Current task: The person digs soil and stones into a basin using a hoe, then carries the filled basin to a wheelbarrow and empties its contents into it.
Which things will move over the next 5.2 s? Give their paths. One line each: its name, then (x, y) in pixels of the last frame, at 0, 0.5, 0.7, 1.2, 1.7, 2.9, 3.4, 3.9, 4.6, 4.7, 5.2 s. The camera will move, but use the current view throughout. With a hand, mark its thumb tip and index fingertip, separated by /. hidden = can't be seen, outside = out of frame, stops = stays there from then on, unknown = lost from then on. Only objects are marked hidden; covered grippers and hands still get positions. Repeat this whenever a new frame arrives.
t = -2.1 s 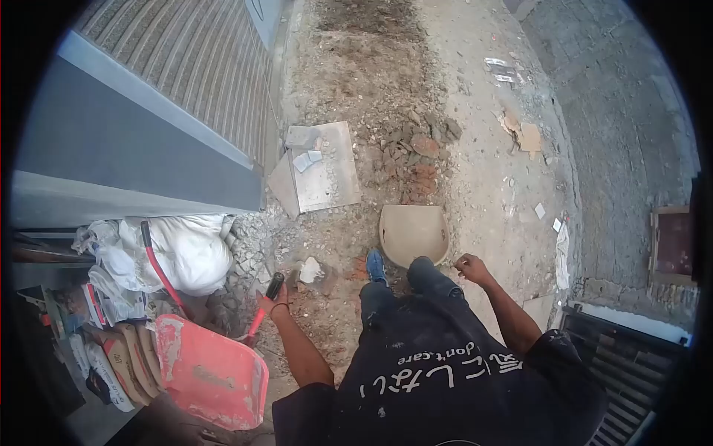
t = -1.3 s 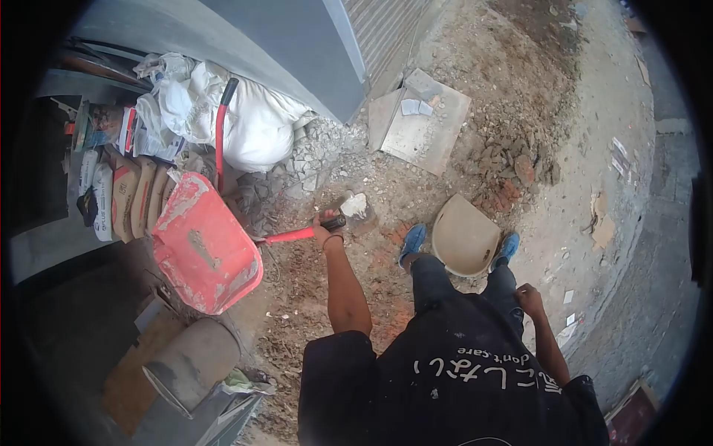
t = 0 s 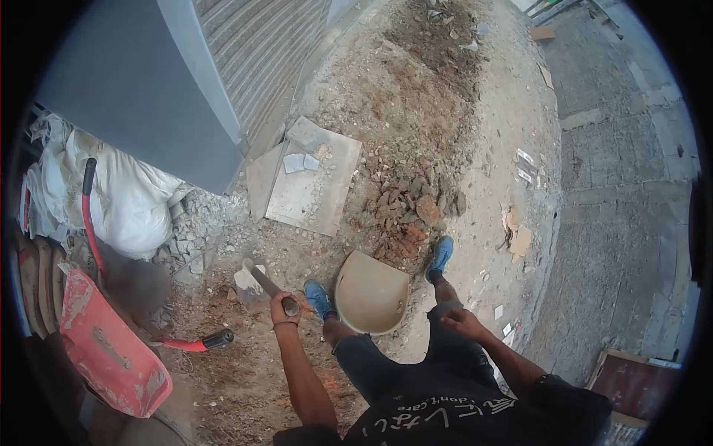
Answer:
hoe with wooden handle: (267, 285) (449, 240) (472, 194) (445, 147) (448, 179) (475, 173) (461, 163) (449, 213) (454, 261) (471, 229) (481, 157)
left hand: (287, 291)/(286, 293) (498, 286)/(489, 284) (505, 236)/(498, 232) (459, 173)/(458, 173) (468, 213)/(466, 213) (479, 227)/(473, 227) (473, 198)/(471, 198) (464, 254)/(461, 254) (468, 326)/(462, 324) (484, 290)/(476, 291) (484, 187)/(482, 187)
right hand: (443, 318)/(444, 320) (434, 219)/(430, 226) (466, 180)/(465, 178) (442, 129)/(443, 130) (444, 164)/(448, 163) (471, 165)/(474, 161) (458, 154)/(463, 151) (447, 206)/(453, 204) (454, 266)/(457, 259) (471, 229)/(473, 223) (480, 149)/(482, 148)

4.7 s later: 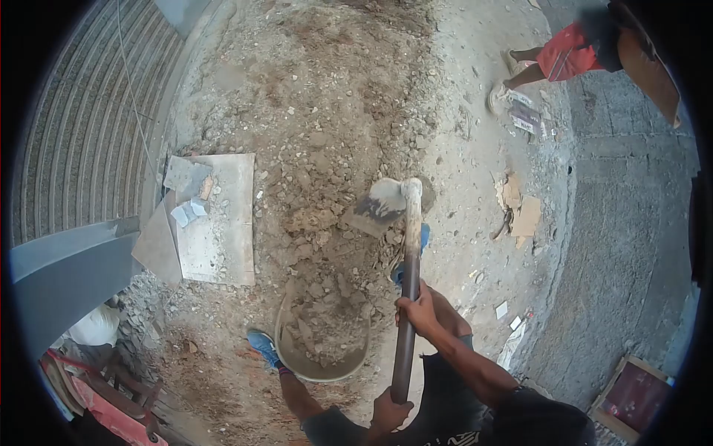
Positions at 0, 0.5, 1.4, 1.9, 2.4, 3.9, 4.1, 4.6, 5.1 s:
hoe with wooden handle: (411, 281) (440, 120) (405, 301) (462, 152) (436, 248) (383, 181) (379, 224) (366, 281) (357, 381)
left hand: (412, 403)/(402, 399) (445, 183)/(442, 181) (405, 405)/(399, 402) (461, 211)/(458, 209) (435, 334)/(431, 333) (403, 261)/(400, 260) (402, 312)/(397, 311) (381, 358)/(378, 358) outside
right hand: (398, 301)/(407, 281) (433, 112)/(439, 108) (395, 312)/(404, 300) (456, 133)/(462, 133) (433, 243)/(441, 239) (376, 177)/(387, 166) (375, 221)/(387, 209) (361, 270)/(368, 266) (346, 393)/(357, 383)

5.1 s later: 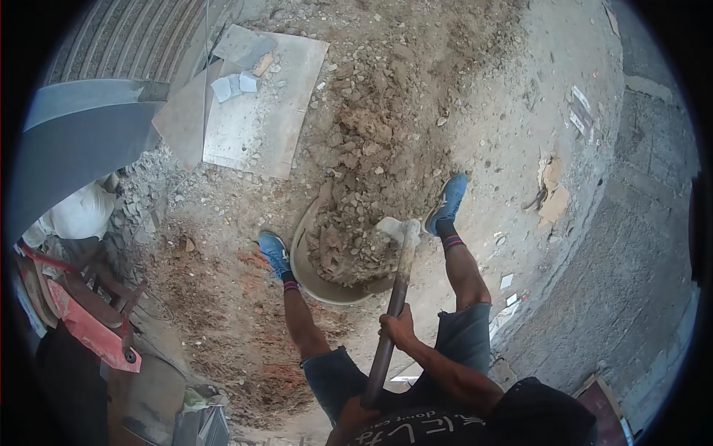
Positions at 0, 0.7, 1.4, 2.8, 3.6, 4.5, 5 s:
hoe with wooden handle: (397, 304) (463, 214) (431, 246) (405, 299) (415, 263) (440, 198) (408, 287)
left hand: (380, 413)/(373, 400) (454, 301)/(449, 300) (406, 367)/(402, 359) (373, 414)/(369, 399) (392, 357)/(387, 355) (407, 308)/(401, 303) (369, 394)/(362, 383)
right hand: (383, 317)/(394, 307) (461, 209)/(469, 203) (422, 263)/(431, 253) (387, 319)/(399, 309) (400, 265)/(410, 259) (425, 199)/(432, 197) (386, 300)/(397, 293)

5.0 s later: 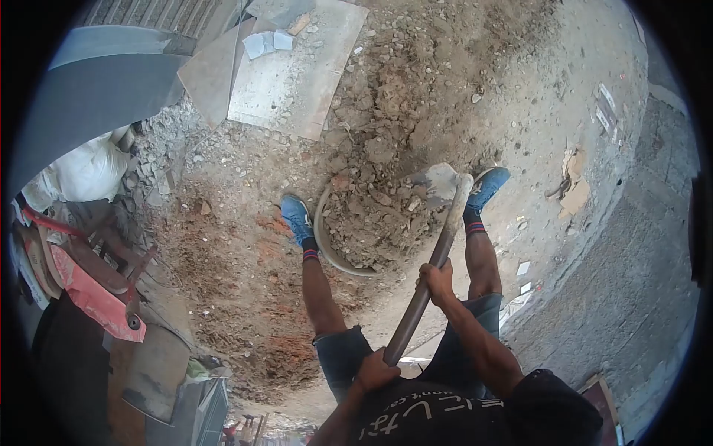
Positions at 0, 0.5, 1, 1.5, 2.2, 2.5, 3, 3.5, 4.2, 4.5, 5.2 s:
beige plastic scoop basin: (367, 224) (367, 224) (367, 224) (367, 224) (367, 224) (367, 224) (364, 230) (364, 254) outside outside outside
hoe with wooden handle: (438, 259) (403, 266) (272, 238) (200, 247) (202, 237) stops
left hand: (397, 368)/(389, 357) (365, 401)/(359, 380) (285, 365)/(281, 359) (176, 304)/(182, 300) (269, 307)/(263, 292) (330, 245)/(324, 235) (323, 196)/(325, 198) (321, 238)/(326, 233) outside outside outside
right hand: (423, 268)/(433, 261) (381, 299)/(397, 289) (396, 247)/(410, 236) (454, 344)/(464, 340) (452, 338)/(454, 332) (433, 270)/(434, 266) (408, 246)/(411, 239) (406, 274)/(408, 265) outside outside outside

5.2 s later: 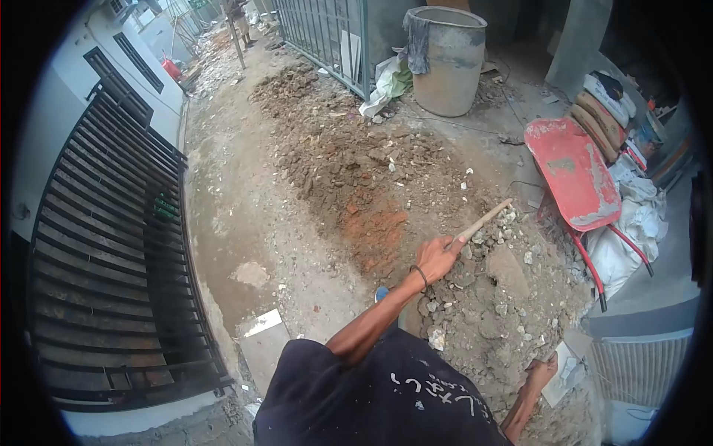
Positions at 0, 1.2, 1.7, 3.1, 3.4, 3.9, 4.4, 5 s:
beige plastic scoop basin: (501, 307) (225, 109) (226, 82) (238, 91) (202, 144) (181, 178) (186, 203) (229, 250)
left hand: (463, 238)/(454, 252) (189, 117)/(194, 125) (202, 85)/(204, 93) (216, 98)/(216, 100) (218, 98)/(218, 101) (217, 118)/(218, 120) (242, 135)/(243, 137) (290, 200)/(298, 206)
right hand: (536, 361)/(543, 352) (270, 101)/(271, 97) (258, 66)/(259, 74) (226, 93)/(230, 100) (197, 145)/(202, 151) (170, 189)/(174, 190) (175, 214)/(178, 213) (204, 263)/(207, 262)

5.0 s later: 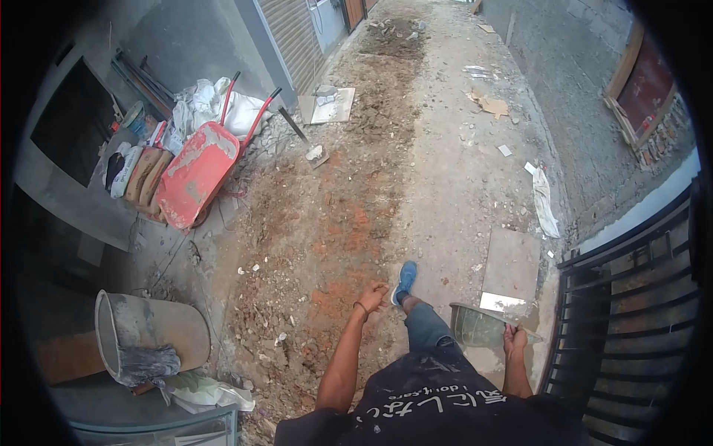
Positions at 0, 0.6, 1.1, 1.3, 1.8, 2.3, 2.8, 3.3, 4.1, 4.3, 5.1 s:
beige plastic scoop basin: (486, 326) (358, 138) (317, 129) (328, 118) (349, 129) (357, 139) (353, 140) stops
left hand: (388, 288)/(386, 288) (321, 162)/(335, 181) (308, 130)/(308, 135) (320, 118)/(319, 123) (347, 129)/(348, 134) (355, 144)/(352, 148) (350, 144)/(347, 148) (352, 141)/(348, 147) (308, 118)/(317, 122) (278, 98)/(288, 98) (297, 97)/(300, 99)
right hand: (521, 323)/(517, 324) (379, 105)/(378, 109) (379, 111)/(384, 116) (392, 103)/(395, 107) (406, 92)/(408, 95) (402, 100)/(404, 102) (399, 103)/(403, 106) (396, 103)/(399, 105) (369, 93)/(380, 98) (362, 89)/(370, 93) (362, 81)/(367, 85)

